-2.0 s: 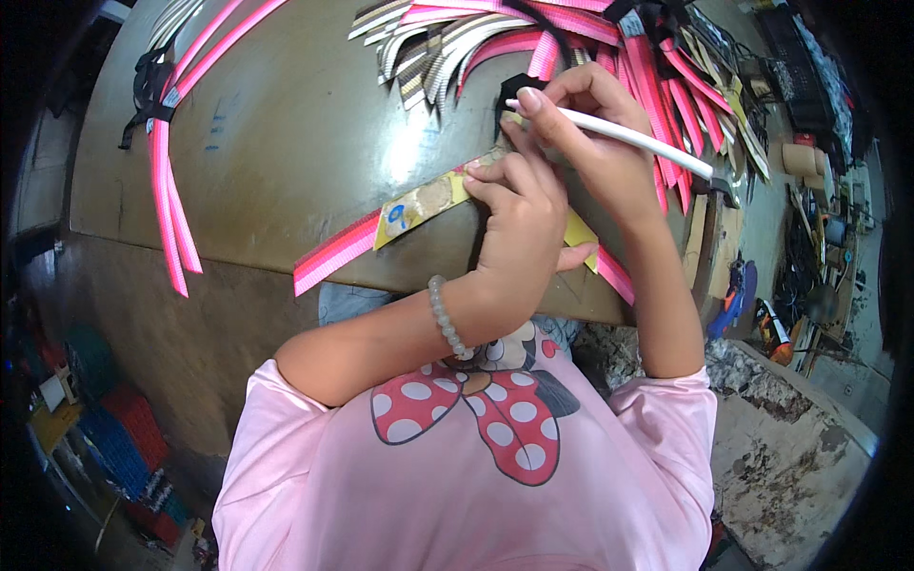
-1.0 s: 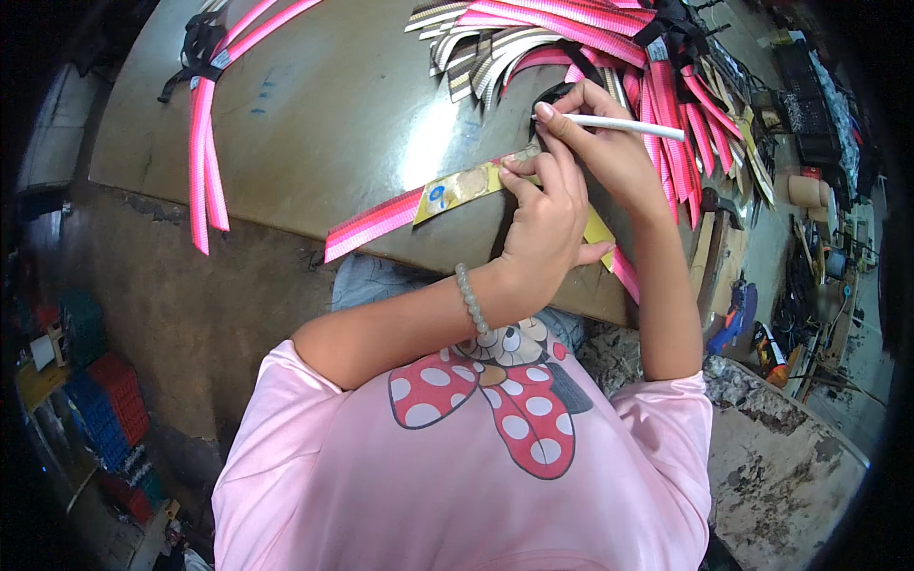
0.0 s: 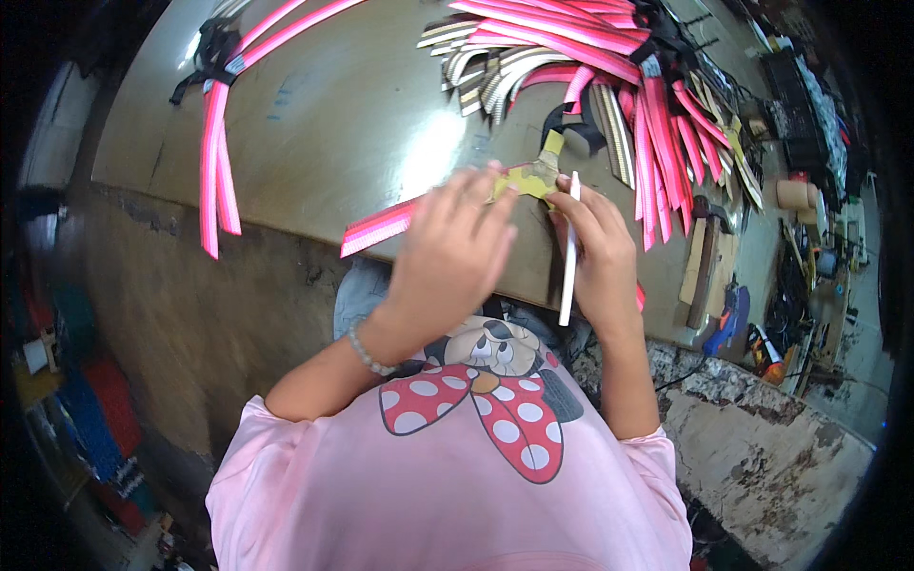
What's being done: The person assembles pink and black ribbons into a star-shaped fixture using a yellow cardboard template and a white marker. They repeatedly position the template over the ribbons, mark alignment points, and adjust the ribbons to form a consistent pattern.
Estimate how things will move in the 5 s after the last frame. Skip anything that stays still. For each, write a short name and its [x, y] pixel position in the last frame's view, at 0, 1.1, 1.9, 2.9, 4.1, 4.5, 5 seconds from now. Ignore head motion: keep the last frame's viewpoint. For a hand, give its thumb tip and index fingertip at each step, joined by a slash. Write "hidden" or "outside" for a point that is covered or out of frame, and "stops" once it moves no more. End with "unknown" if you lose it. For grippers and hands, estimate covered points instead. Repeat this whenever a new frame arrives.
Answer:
white marker pen: [570, 250] [619, 217] [514, 202] [635, 266] [593, 339] [585, 316] [572, 260]
yellow Y-shaped cardboard template: [543, 174] [547, 170] [555, 169] [633, 190] [533, 266] [541, 247] [552, 197]
pink V-shaped strap with black ribbon: [543, 171] [543, 171] [543, 171] [230, 26] [220, 65] stops
pink V-shaped strap with black ribbon: hidden hidden hidden [646, 63] [524, 181] [520, 187] [555, 176]
left hand: [501, 238]/[505, 193] [510, 263]/[496, 197] [510, 278]/[516, 224] [224, 55]/[224, 55] [527, 185]/[520, 166] [506, 188]/[529, 140] [510, 197]/[515, 160]
right hand: [559, 222]/[558, 195] [574, 168]/[577, 145] [462, 209]/[475, 210] [633, 221]/[627, 224] [585, 315]/[596, 321] [585, 303]/[586, 277] [581, 255]/[581, 226]

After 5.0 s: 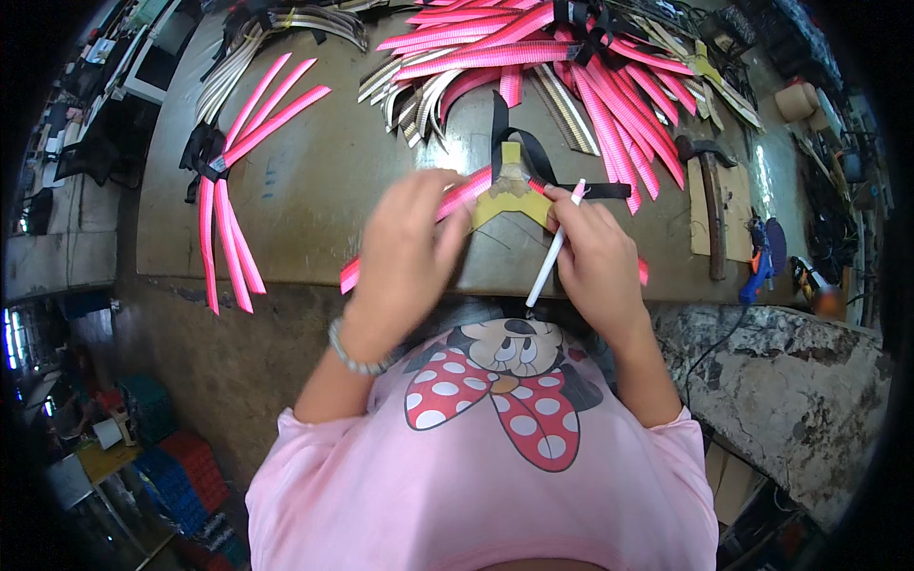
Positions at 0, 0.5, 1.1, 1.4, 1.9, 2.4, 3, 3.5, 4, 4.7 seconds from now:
white marker pen: [556, 244] [541, 235] [531, 248] [528, 244] [639, 289] [635, 311] [571, 117] [564, 104] [569, 112] [561, 125]
yellow Y-shaped cardboard template: [511, 191] [503, 182] [499, 183] [497, 178] [491, 177] [488, 178] [505, 174] stops
left hand: [469, 205]/[462, 171] [481, 217]/[475, 191] [463, 222]/[469, 200] [483, 213]/[474, 206] [561, 232]/[501, 162] [567, 238]/[499, 178] [571, 245]/[507, 184] [574, 244]/[509, 182] [575, 242]/[510, 178] [552, 250]/[502, 181]
right hand: [565, 237]/[553, 209] [539, 218]/[540, 198] [535, 235]/[530, 214] [535, 226]/[529, 203] [611, 237]/[616, 234] [597, 257]/[615, 265] [502, 121]/[531, 126] [504, 125]/[531, 121] [508, 127]/[535, 122] [494, 126]/[501, 132]

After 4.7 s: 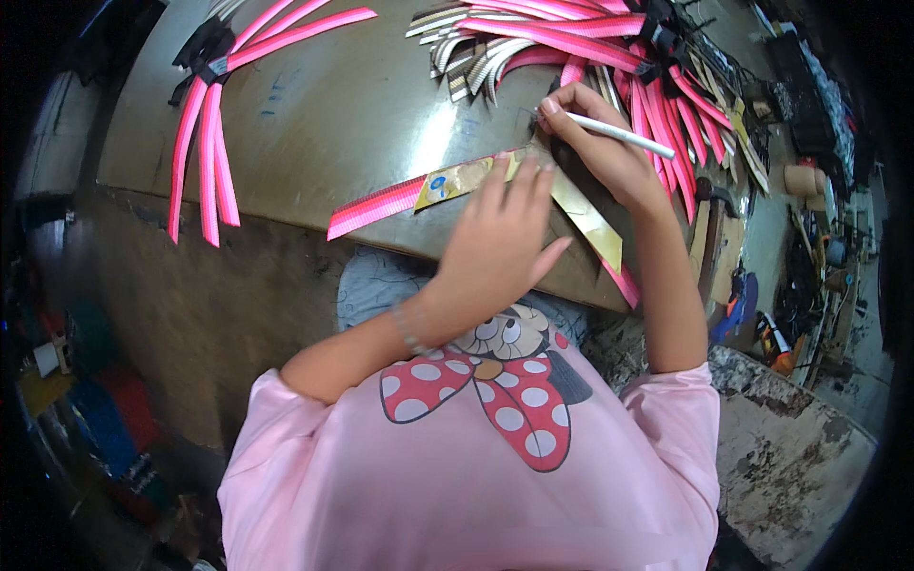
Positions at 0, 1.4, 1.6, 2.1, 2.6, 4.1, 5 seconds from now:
white marker pen: [607, 130] [574, 225] [625, 236] [673, 270] [620, 265] [574, 239] [658, 303]
yellow Y-shaped cardboard template: [540, 157] [543, 153] [634, 150] [668, 198] [631, 186] [528, 162] [513, 156]
pink V-shaped strap with black ribbon: [540, 153] [540, 153] [541, 166] [539, 98] [214, 46] [210, 60] [210, 60]
pink V-shaped strap with black ribbon: hidden hidden hidden hidden [644, 72] [532, 156] [516, 153]
left hand: [562, 246]/[535, 165] [513, 232]/[492, 165] [497, 188]/[487, 155] [473, 82]/[468, 87] [245, 25]/[242, 11] [466, 199]/[475, 171] [542, 197]/[522, 136]
right hand: [542, 108]/[542, 115] [567, 192]/[573, 174] [638, 224]/[640, 210] [665, 225]/[666, 237] [620, 217]/[635, 233] [556, 214]/[585, 224] [643, 243]/[630, 224]

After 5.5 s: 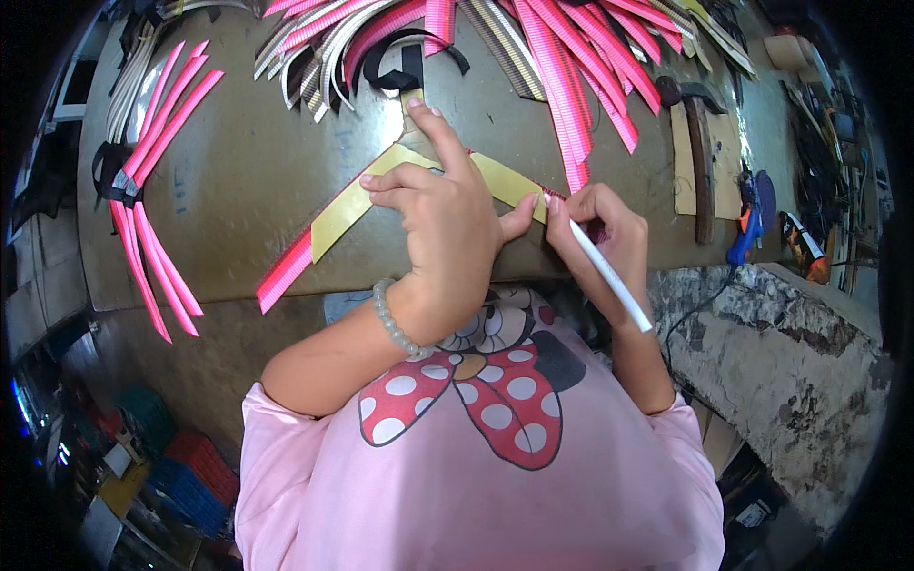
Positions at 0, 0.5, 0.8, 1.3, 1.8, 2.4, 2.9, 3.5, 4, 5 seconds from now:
white marker pen: [600, 264] [501, 58] [492, 35] [485, 22] [490, 55] [524, 83] [511, 200] [539, 155] [381, 204] [653, 182]
yellow Y-shaped cardboard template: [416, 141] [437, 138] [444, 136] [438, 132] [427, 135] [427, 143] [431, 147] [437, 139] [444, 129] [658, 123]
pink V-shaped strap with black ribbon: [416, 137] [433, 134] [437, 131] [433, 129] [420, 144] [423, 145] [426, 144] [429, 139] [431, 131] [353, 133]
left hand: [507, 193]/[418, 119] [523, 196]/[430, 125] [526, 196]/[437, 120] [526, 195]/[432, 121] [408, 219]/[376, 175] [373, 217]/[372, 191] [371, 223]/[371, 202] [428, 249]/[377, 197] [449, 253]/[399, 206] [341, 136]/[336, 122]
right hand: [551, 205]/[574, 225] [421, 84]/[463, 86] [414, 68]/[457, 66] [399, 60]/[431, 65] [414, 57]/[444, 77] [446, 78]/[446, 76] [476, 187]/[469, 168] [429, 149]/[423, 126] [320, 215]/[358, 215] [645, 145]/[655, 151]

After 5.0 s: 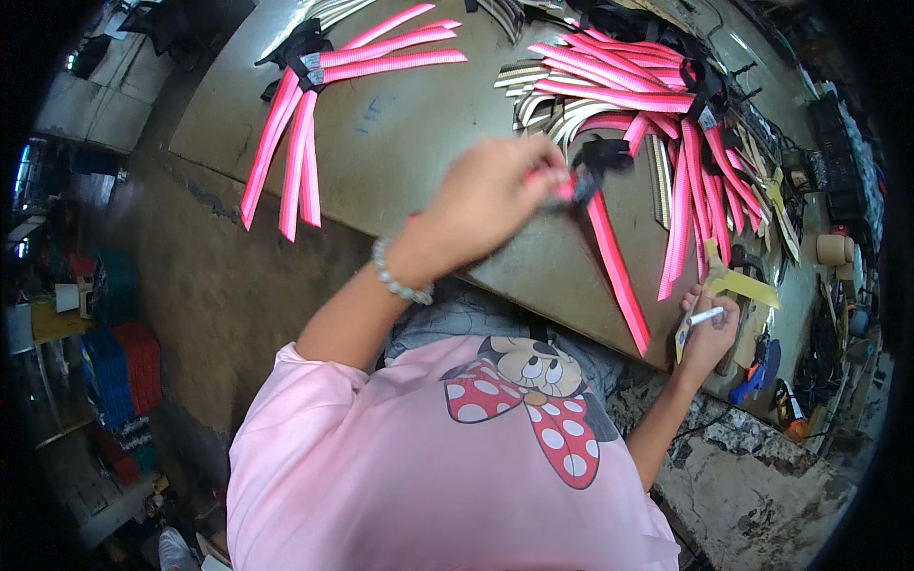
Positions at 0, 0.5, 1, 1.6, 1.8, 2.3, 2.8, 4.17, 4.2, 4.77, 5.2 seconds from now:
white marker pen: [700, 318] [660, 320] [636, 278] [602, 253] [589, 270] [586, 287] [658, 352] [661, 184] [661, 185] [652, 191] [640, 182]
yellow Y-shaped cardboard template: [720, 277] [677, 254] [602, 258] [591, 209] [581, 213] [583, 214] [576, 209] [583, 218] stops
pink V-shaped strap with black ribbon: [583, 183] [305, 64] [297, 75] stops
pink V-shaped strap with black ribbon: hidden [697, 112] [728, 110] [602, 201] [585, 207] stops
left hand: [560, 177]/[553, 164] [397, 46]/[392, 27] [714, 108]/[716, 89] [546, 211]/[550, 185] [543, 231]/[559, 209] [564, 237]/[572, 217] [604, 290]/[589, 199] [606, 303]/[588, 210] [606, 303]/[589, 210] [614, 300]/[595, 209] [561, 312]/[539, 230]
right hand: [705, 290]/[709, 296] [663, 278]/[672, 290] [630, 271]/[638, 263] [595, 263]/[597, 243] [591, 257]/[600, 246] [589, 275]/[593, 258] [659, 306]/[658, 286] [606, 171]/[630, 181] [606, 174]/[630, 182] [594, 162]/[591, 176] [570, 169]/[583, 178]

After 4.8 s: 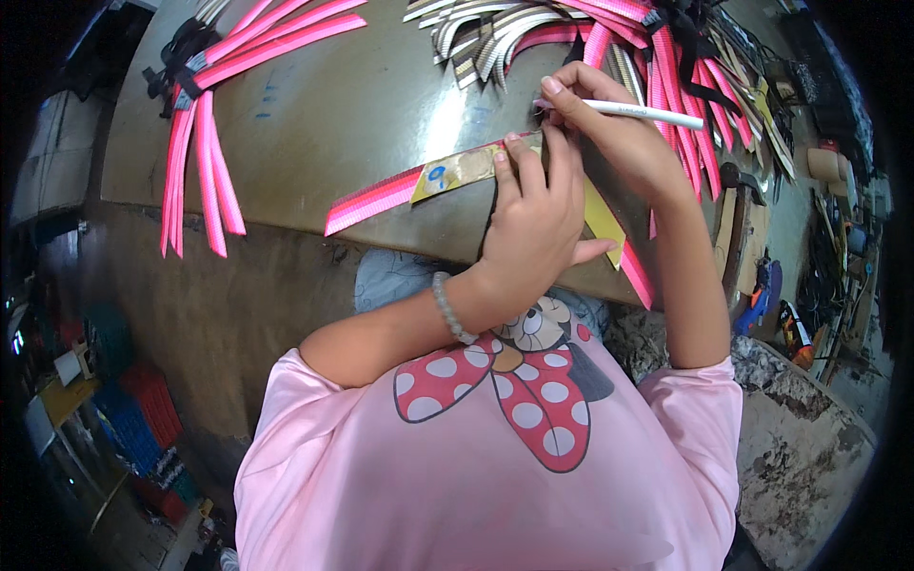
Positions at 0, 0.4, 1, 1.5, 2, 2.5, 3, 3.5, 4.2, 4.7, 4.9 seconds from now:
white marker pen: [623, 110] [606, 102] [452, 233] [612, 225] [697, 250] [657, 269] [675, 267] [625, 322] [614, 284] [572, 240] [564, 252]
yellow Y-shaped cardboard template: [551, 146] [542, 146] [557, 143] [618, 141] [698, 193] [679, 197] [645, 189] [567, 250] [562, 221] [525, 169] [518, 175]
pink V-shaped strap with black ribbon: [551, 141] [542, 141] [557, 138] [561, 149] [582, 142] [188, 70] [192, 59] stops
pink V-shaped strap with black ribbon: hidden hidden hidden hidden hidden hidden [647, 16] [547, 160] [547, 167] [519, 157] [513, 162]
left hand: [594, 238]/[556, 139] [535, 262]/[491, 175] [535, 280]/[512, 204] [517, 175]/[500, 123] [550, 141]/[543, 127] [182, 68]/[155, 67] [602, 14]/outside [515, 176]/[516, 152] [517, 173]/[544, 149] [466, 198]/[468, 167] [456, 224]/[459, 187]
right hand: [543, 85]/[543, 101] [513, 97]/[533, 106] [400, 204]/[426, 199] [625, 220]/[627, 197] [693, 209]/[695, 228] [664, 214]/[671, 237] [667, 251]/[683, 246] [605, 310]/[631, 306] [599, 273]/[622, 259] [561, 228]/[583, 218] [557, 235]/[573, 223]

